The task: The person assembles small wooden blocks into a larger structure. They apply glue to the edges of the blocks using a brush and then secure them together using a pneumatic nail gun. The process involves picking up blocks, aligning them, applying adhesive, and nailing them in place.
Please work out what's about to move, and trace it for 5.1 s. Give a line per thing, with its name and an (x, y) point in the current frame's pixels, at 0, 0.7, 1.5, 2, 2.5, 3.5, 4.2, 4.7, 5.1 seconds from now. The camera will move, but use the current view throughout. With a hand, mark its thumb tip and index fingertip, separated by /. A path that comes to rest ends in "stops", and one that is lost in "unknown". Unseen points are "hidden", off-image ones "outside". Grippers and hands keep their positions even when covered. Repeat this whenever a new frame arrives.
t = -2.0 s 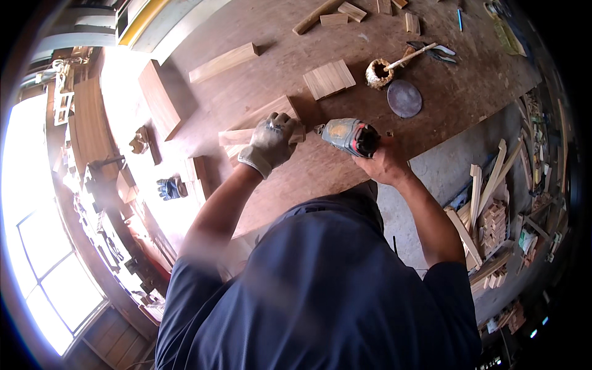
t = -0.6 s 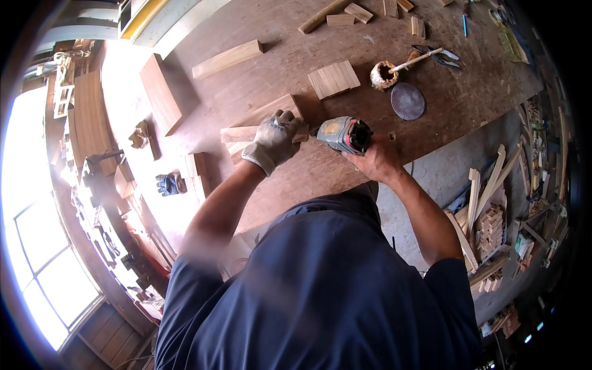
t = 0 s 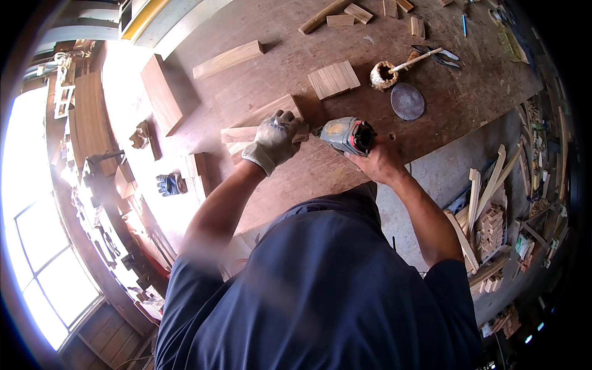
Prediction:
pneumatic nail gun: (347, 137) (350, 99) (251, 100) (245, 112) (238, 121) hidden (349, 129) (355, 138) (367, 142)
wooden slat with a small block attached: (250, 134) (272, 127) (285, 121) (286, 120) (285, 120) (284, 122) (258, 130) (256, 130) (269, 128)
left hand: (297, 141)/(302, 124) (309, 132)/(311, 118) (326, 138)/(324, 130) (327, 111)/(333, 100) (309, 101)/(302, 94) (326, 132)/(327, 121) (289, 133)/(299, 118) (289, 132)/(296, 119) (289, 132)/(290, 120)
right hand: (348, 155)/(350, 143) (354, 121)/(356, 112) (268, 113)/(288, 101) (267, 119)/(285, 107) (261, 120)/(273, 107) (252, 123)/(273, 108) (359, 158)/(383, 152) (356, 164)/(378, 160) (372, 163)/(385, 158)

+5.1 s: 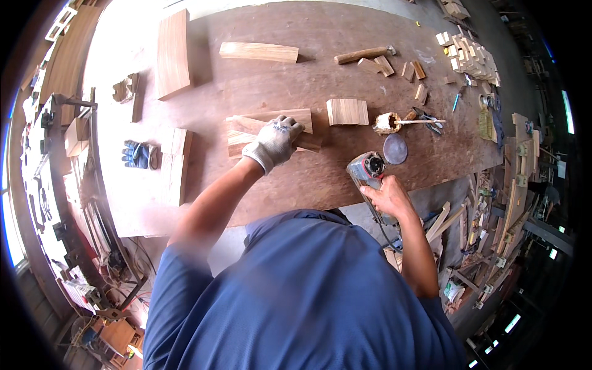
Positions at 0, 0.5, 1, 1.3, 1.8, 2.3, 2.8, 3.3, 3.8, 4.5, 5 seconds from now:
pneumatic nail gun: (366, 172) (373, 170) (421, 159) (406, 155) (407, 164) stops
wooden slat with a small block attached: (268, 132) (264, 131) (276, 134) (275, 133) (276, 134) (282, 147) (276, 143) (197, 163) (194, 169) (188, 165) (188, 165)
wooden slat: (242, 152) (242, 152) (242, 152) (242, 152) (242, 152) (242, 152) (242, 152) (242, 152) (242, 152) (281, 149) (277, 154)
left hand: (295, 142)/(300, 132) (292, 144)/(302, 127) (247, 146)/(235, 121) (235, 150)/(222, 137) (250, 140)/(247, 120) (255, 159)/(260, 164) (245, 163)/(254, 163) (205, 194)/(188, 191) (221, 181)/(214, 169) (246, 151)/(225, 139) (242, 153)/(221, 144)
right hand: (364, 191)/(371, 189) (370, 186)/(378, 190) (410, 173)/(421, 172) (400, 164)/(410, 158) (341, 177)/(347, 166) (336, 195)/(343, 174) (337, 194)/(344, 174) (341, 194)/(346, 173) (341, 194)/(346, 173) (335, 175)/(344, 158) (302, 168)/(309, 162)

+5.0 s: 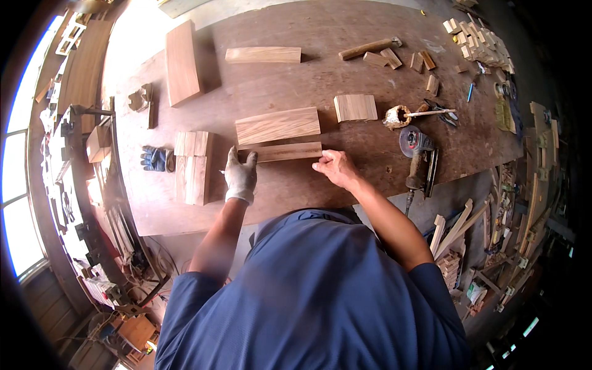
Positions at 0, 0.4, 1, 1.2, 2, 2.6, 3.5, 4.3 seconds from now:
wooden slat: (280, 153) (282, 122) stops
small wooden block: (373, 107) (373, 107) (372, 108) (373, 111) (368, 163) (362, 135) (368, 141) (367, 130)
long glue brush: (430, 113) (430, 113) (430, 113) (430, 113) (430, 113) (428, 112) (433, 122) (428, 136)
left hand: (254, 154)/(233, 146) (258, 123)/(234, 110) (280, 154)/(266, 134) (288, 159)/(278, 138) (355, 173)/(368, 151) (348, 121)/(364, 128) (355, 129)/(367, 136) (355, 119)/(370, 127)
right hand: (313, 167)/(321, 160) (315, 148)/(324, 142) (364, 125)/(376, 104) (364, 126)/(373, 110) (386, 153)/(382, 153) (420, 106)/(416, 111) (431, 114)/(426, 120) (456, 143)/(445, 142)

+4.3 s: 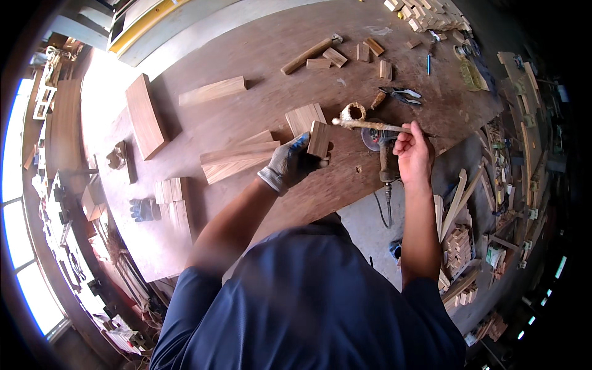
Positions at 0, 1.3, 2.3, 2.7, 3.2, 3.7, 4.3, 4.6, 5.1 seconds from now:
long glue brush: (381, 127) (369, 159) (378, 140) (393, 114) (386, 106) (397, 121) (376, 146) (378, 137) (379, 128)
left hand: (304, 132)/(324, 135) (301, 131)/(322, 132) (301, 132)/(323, 134) (296, 133)/(319, 135) stops
right hand: (416, 124)/(405, 126) (386, 154)/(376, 153) (392, 140)/(384, 135) (395, 109)/(391, 108) (384, 99)/(381, 104) (414, 118)/(406, 119) (390, 143)/(379, 142) (394, 133)/(384, 132) (393, 128)/(385, 123)

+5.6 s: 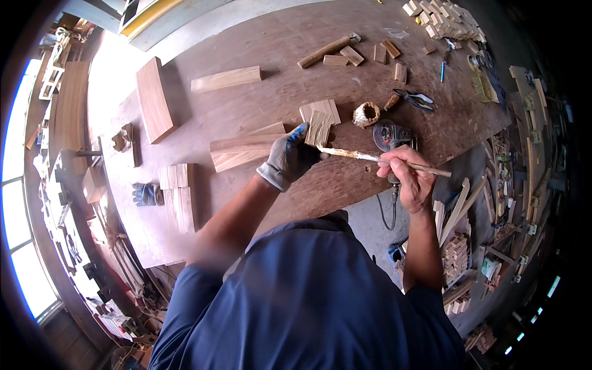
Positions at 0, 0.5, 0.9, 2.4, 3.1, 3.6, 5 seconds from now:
small wooden block: (318, 129) (315, 125) (315, 125) (290, 133) (277, 142) (281, 140) (277, 147)
long glue brush: (384, 160) (386, 159) (372, 160) (399, 109) (389, 93) stops
left hand: (303, 122)/(325, 125) (299, 119)/(319, 120) (298, 120)/(318, 121) (280, 131)/(292, 126) (271, 152)/(277, 134) (276, 150)/(281, 131) (273, 155)/(281, 134)
right hand: (396, 159)/(386, 157) (399, 156)/(389, 155) (380, 161)/(373, 157) (399, 101)/(399, 105) (342, 177)/(352, 163) (340, 185)/(348, 168) (349, 178)/(358, 163)

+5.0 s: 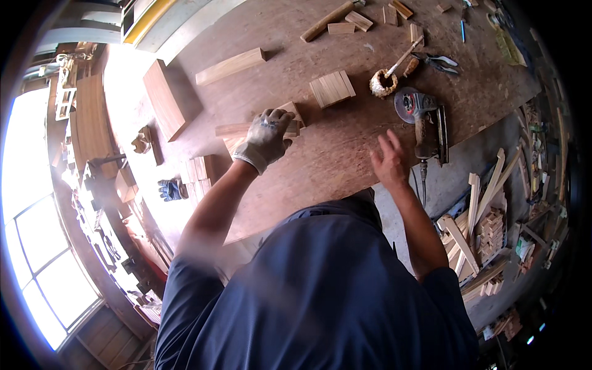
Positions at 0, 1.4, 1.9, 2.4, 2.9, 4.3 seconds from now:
pneumatic nail gun: (426, 120) (363, 122) (336, 126) (334, 127) (334, 129) (354, 120)
wooden slat: (246, 130) (241, 129) (240, 130) (239, 130) (238, 129) (234, 133)
small wooden block: (290, 129) hidden hidden hidden hidden (289, 114)
right hand: (373, 154)/(381, 138) (363, 144)/(364, 132) (339, 145)/(340, 130) (335, 145)/(338, 133) (337, 147)/(336, 133) (353, 138)/(353, 120)

